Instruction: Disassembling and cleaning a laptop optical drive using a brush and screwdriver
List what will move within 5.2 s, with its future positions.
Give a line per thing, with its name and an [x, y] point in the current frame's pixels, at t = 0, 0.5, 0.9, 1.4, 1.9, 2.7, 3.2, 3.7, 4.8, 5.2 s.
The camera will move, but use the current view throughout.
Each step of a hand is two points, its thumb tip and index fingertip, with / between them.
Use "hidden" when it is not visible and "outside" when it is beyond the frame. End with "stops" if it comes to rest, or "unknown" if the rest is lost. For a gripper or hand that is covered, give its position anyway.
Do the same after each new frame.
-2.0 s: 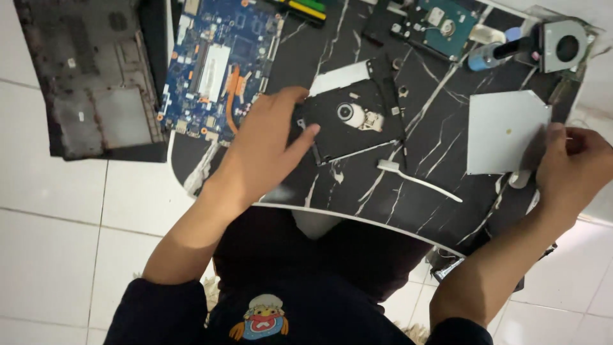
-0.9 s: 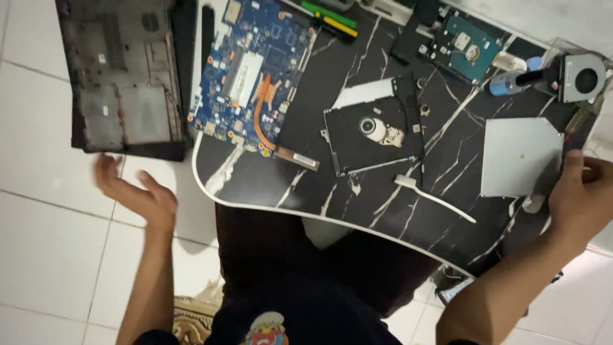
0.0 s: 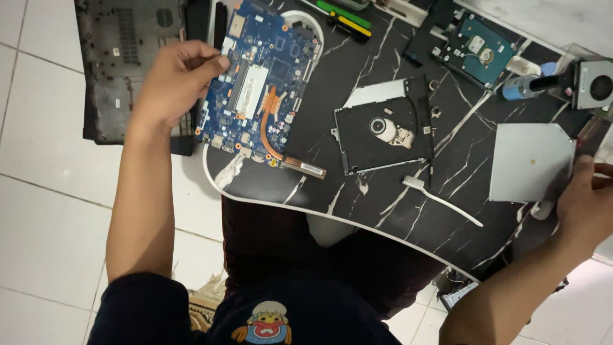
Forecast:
laptop optical drive: [383, 127] [383, 127] [383, 127] [386, 116] [379, 83] [405, 130] [400, 119] [406, 116] [469, 130] [491, 130]
blue laptop motherboard: [259, 88] [273, 82] stops
left hand: [226, 60]/[223, 71] [297, 84]/[285, 43] [376, 187]/[410, 93] [388, 169]/[400, 87] [375, 97]/[419, 68] [390, 104]/[432, 123] [373, 53]/[440, 89] [360, 56]/[420, 95] [369, 55]/[418, 84] [385, 74]/[413, 91]
right hand: [586, 160]/[587, 169] [593, 158]/[593, 170] [599, 159]/[599, 170] outside outside [475, 137]/[484, 110] [472, 125]/[468, 108] [471, 118]/[468, 108] [542, 119]/[526, 121] [574, 123]/[549, 113]

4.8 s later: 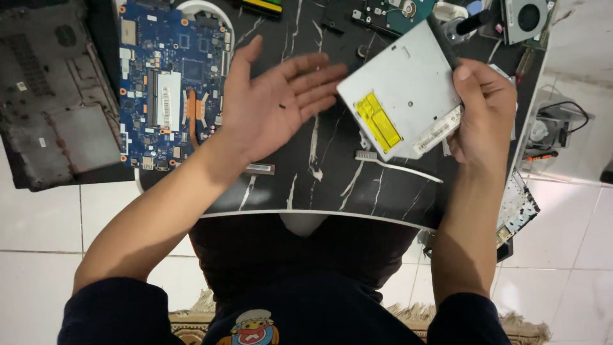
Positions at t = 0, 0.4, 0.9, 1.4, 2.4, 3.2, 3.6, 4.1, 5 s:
laptop optical drive: [402, 92] [421, 89] [364, 69] [295, 41] [312, 61] [299, 100] [305, 102] [301, 96] [294, 99]
left hand: [260, 41]/[329, 59] [279, 59]/[322, 68] [327, 93]/[326, 58] [219, 58]/[250, 37] [261, 62]/[275, 66] [229, 113]/[282, 104] [234, 106]/[290, 104] [266, 96]/[282, 70] [241, 98]/[276, 63]
right hand: [460, 68]/[450, 73] [487, 68]/[468, 60] [431, 81]/[435, 58] [295, 133]/[285, 118] [466, 102]/[463, 101] [452, 117]/[474, 98] [442, 103]/[448, 86] [428, 91]/[429, 90] [429, 81]/[429, 81]

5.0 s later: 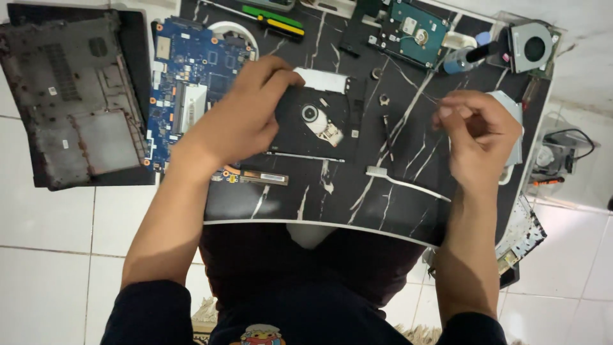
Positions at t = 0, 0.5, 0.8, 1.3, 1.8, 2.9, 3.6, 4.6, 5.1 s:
laptop optical drive: [312, 115] [315, 117] [316, 118] [318, 119] [322, 116] [333, 126] stops
left hand: [264, 112]/[299, 82] [259, 115]/[296, 75] [256, 120]/[295, 79] [265, 117]/[295, 77] [278, 105]/[301, 75] outside outside unknown

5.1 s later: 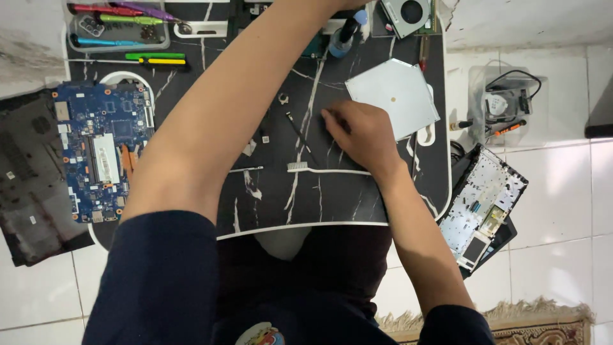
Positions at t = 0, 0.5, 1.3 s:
laptop optical drive: [253, 142] [253, 142] [222, 138]
right hand: [323, 113]/[329, 109] [327, 114]/[331, 109] [300, 146]/[306, 149]

